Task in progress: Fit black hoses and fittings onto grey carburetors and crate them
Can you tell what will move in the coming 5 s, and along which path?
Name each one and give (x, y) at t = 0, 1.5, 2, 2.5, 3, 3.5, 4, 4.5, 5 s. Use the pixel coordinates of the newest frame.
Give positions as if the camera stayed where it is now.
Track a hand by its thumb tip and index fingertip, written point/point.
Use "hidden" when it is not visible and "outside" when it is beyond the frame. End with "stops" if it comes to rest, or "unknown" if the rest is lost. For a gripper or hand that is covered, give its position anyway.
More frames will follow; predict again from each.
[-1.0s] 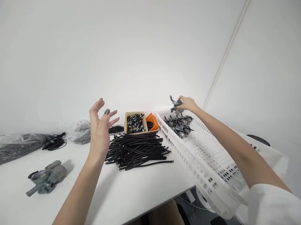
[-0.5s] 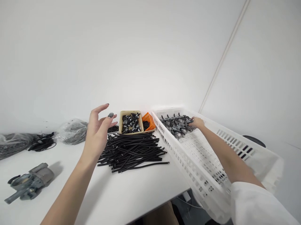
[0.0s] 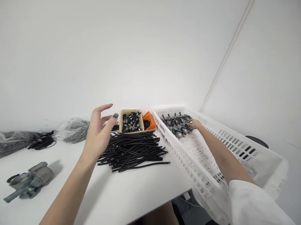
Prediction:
grey carburetor body: (31, 182) (31, 182) (31, 182) (31, 182) (36, 176) (49, 192) (51, 196) (70, 195) (83, 189)
black elbow fitting with metal cap: hidden hidden (136, 127) (142, 107) (143, 107) (142, 109) stops
left hand: (117, 113)/(113, 106) (105, 116)/(101, 108) (104, 113)/(101, 108) (100, 144)/(97, 140) (51, 172)/(36, 167) (56, 192)/(48, 182) (44, 212)/outside (72, 197)/(57, 194) (91, 197)/(88, 179)
right hand: (187, 124)/(189, 123) (127, 120)/(128, 119) (132, 129)/(133, 128) (141, 109)/(141, 107) (143, 109)/(142, 106) (141, 111)/(141, 108) stops

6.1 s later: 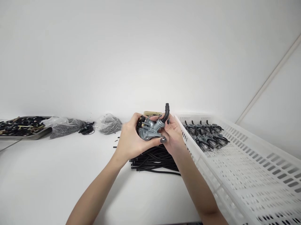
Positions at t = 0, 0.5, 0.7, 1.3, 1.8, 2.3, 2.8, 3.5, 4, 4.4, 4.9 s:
grey carburetor body: (150, 129) (148, 132) (149, 133) (148, 136) (150, 135) stops
black elbow fitting with metal cap: (166, 114) (162, 116) (164, 117) (165, 117) (162, 115) (164, 116) (162, 119) (164, 119) (166, 120) (164, 119) (162, 117)
left hand: (164, 138)/(148, 124) (161, 136)/(149, 125) (161, 136)/(149, 127) (159, 136)/(151, 126) (161, 137)/(151, 128) (159, 134)/(150, 127) (160, 137)/(150, 128) stops
right hand: (164, 119)/(158, 120) (160, 121)/(158, 119) (158, 123)/(154, 118) (162, 122)/(154, 122) (156, 126)/(153, 118) (160, 124)/(160, 121) (162, 123)/(157, 122) (156, 127)/(154, 123) (161, 125)/(160, 125) (161, 128)/(163, 128) (156, 129)/(154, 124)

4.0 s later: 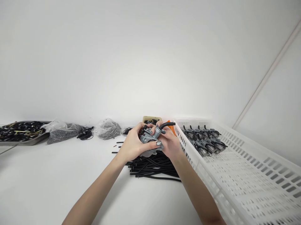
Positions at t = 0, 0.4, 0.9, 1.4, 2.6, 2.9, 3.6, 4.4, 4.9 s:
grey carburetor body: (150, 141) (149, 140) (151, 141) (150, 141) (150, 142) (150, 142) (149, 141) (152, 153) (151, 152)
black elbow fitting with metal cap: (165, 125) (163, 124) (162, 122) (161, 122) (165, 127) (164, 127) (160, 123) (168, 131) (166, 129)
right hand: (161, 130)/(160, 130) (161, 133)/(162, 133) (156, 134)/(154, 129) (159, 132)/(157, 129) (161, 131)/(154, 130) (159, 134)/(155, 131) (159, 127)/(153, 127) (166, 131)/(157, 133) (163, 130)/(156, 130)

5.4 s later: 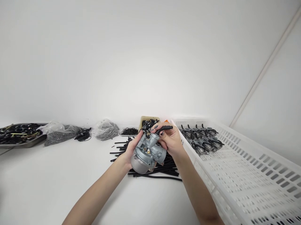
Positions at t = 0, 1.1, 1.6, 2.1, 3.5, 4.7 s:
grey carburetor body: (147, 154) (147, 140) (147, 142) (152, 143) (265, 219) (219, 141)
black elbow fitting with metal cap: (163, 129) (157, 123) (156, 122) (159, 121) (289, 184) (222, 135)
left hand: (145, 130)/(164, 136) (155, 137)/(149, 127) (153, 133)/(150, 130) (147, 130)/(156, 132) (141, 122)/(145, 120) (150, 125)/(151, 126)
right hand: (158, 130)/(154, 130) (156, 127)/(153, 122) (149, 130)/(147, 124) (157, 127)/(151, 123) outside/(286, 199) (221, 137)/(223, 137)

